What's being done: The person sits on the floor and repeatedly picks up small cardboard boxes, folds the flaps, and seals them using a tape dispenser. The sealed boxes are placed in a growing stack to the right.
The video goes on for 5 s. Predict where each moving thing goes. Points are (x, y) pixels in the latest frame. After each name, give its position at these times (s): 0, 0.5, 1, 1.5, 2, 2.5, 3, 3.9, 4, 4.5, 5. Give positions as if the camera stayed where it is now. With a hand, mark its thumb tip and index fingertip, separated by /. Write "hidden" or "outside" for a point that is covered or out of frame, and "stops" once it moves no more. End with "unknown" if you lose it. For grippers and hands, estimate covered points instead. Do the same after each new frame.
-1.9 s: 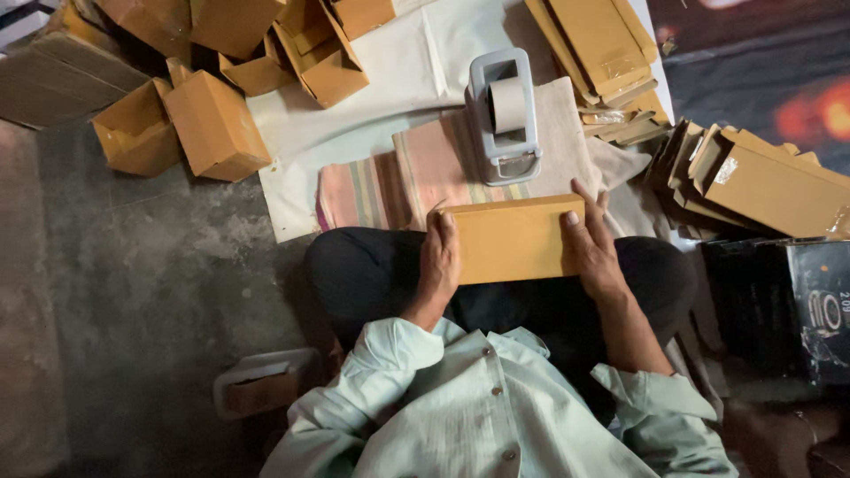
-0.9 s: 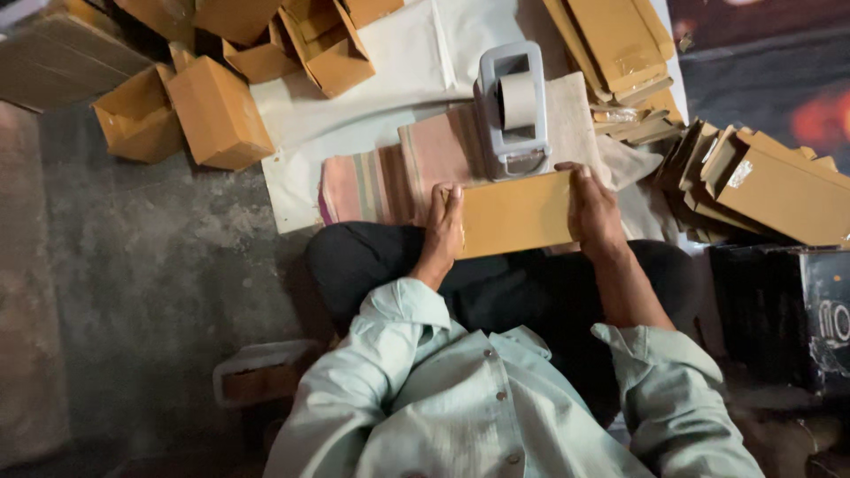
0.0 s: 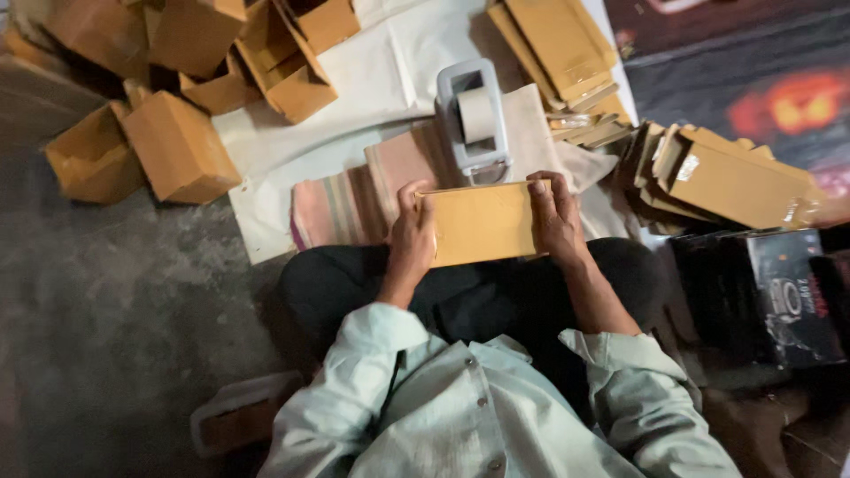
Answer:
slim brown cardboard box: (483, 223) outside hidden hidden hidden hidden hidden hidden hidden hidden hidden
slim brown cardboard box with end flaps: (744, 182) (744, 182) (715, 179) (609, 100) (422, 270) (444, 266) (443, 261) (448, 266) (446, 266) (449, 277) (448, 276)
left hand: (423, 199)/(420, 186) (428, 233)/(438, 237) (444, 243)/(442, 248) (516, 259)/(487, 214) (444, 236)/(445, 218) (433, 235)/(434, 210) (432, 230)/(431, 221) (447, 239)/(456, 223) (439, 240)/(457, 226) (467, 249)/(465, 241) (470, 257)/(449, 232)
right hand: (542, 183)/(536, 183) (830, 114)/(818, 115) (638, 181)/(667, 162) (624, 176)/(633, 175) (490, 216)/(510, 192) (487, 230)/(484, 224) (490, 224)/(493, 201) (477, 243)/(473, 232) (476, 246)/(472, 235) (481, 267)/(473, 255) (474, 272)/(478, 256)

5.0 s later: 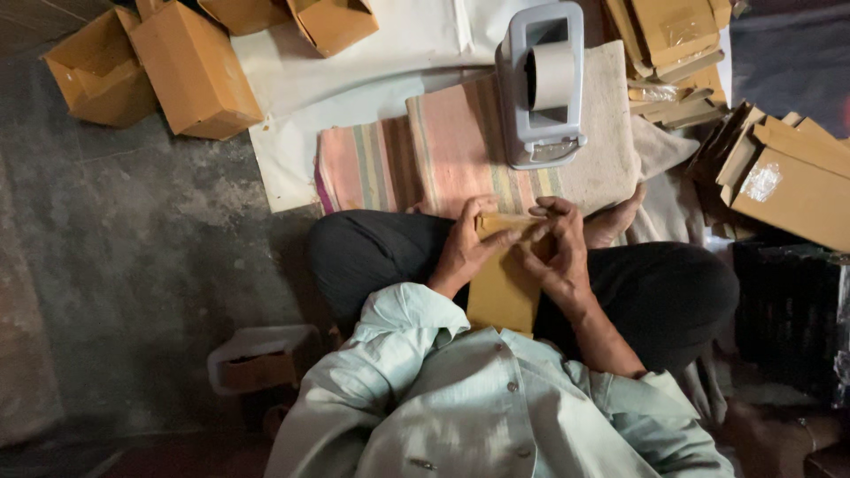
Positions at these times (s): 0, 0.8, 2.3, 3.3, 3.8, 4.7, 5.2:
slim brown cardboard box with end flaps: (506, 275) (528, 254) (552, 256) (558, 271) (556, 278) (537, 323) (540, 302)
left hand: (518, 234)/(497, 201) (554, 205)/(545, 163) (539, 179)/(539, 172) (517, 138)/(551, 166) (559, 165)/(566, 161) (547, 267)/(560, 230) (563, 307)/(525, 287)
right hand: (521, 254)/(529, 237) (544, 124)/(550, 131) (553, 187)/(584, 189) (560, 193)/(581, 170) (559, 206)/(640, 197) (534, 333)/(570, 303) (532, 315)/(566, 279)

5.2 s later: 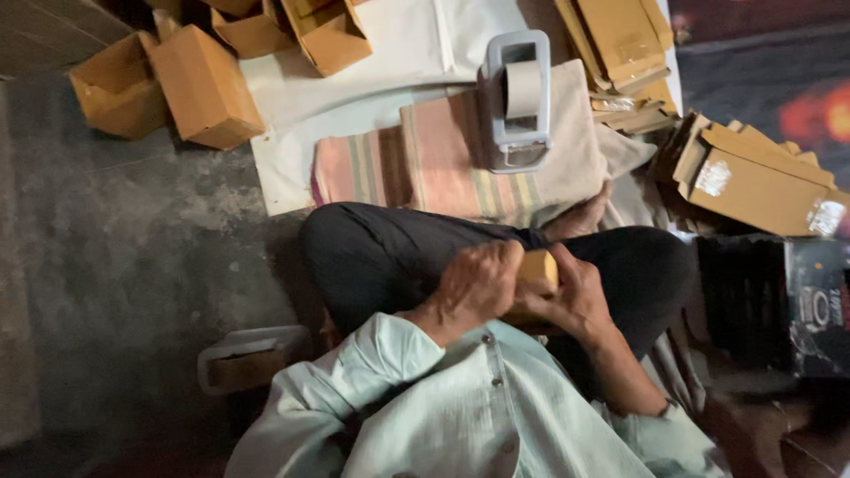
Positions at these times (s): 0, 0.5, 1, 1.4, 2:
slim brown cardboard box with end flaps: (523, 281) (519, 263) (504, 261) (503, 268) (512, 229)
left hand: (542, 275)/(508, 264) (523, 221)/(494, 206) (437, 222)/(439, 226) (429, 231)/(441, 240) (437, 198)/(452, 180)
right hand: (518, 300)/(546, 265) (534, 287)/(569, 246) (596, 238)/(589, 238) (585, 242)/(560, 215) (600, 196)/(578, 175)

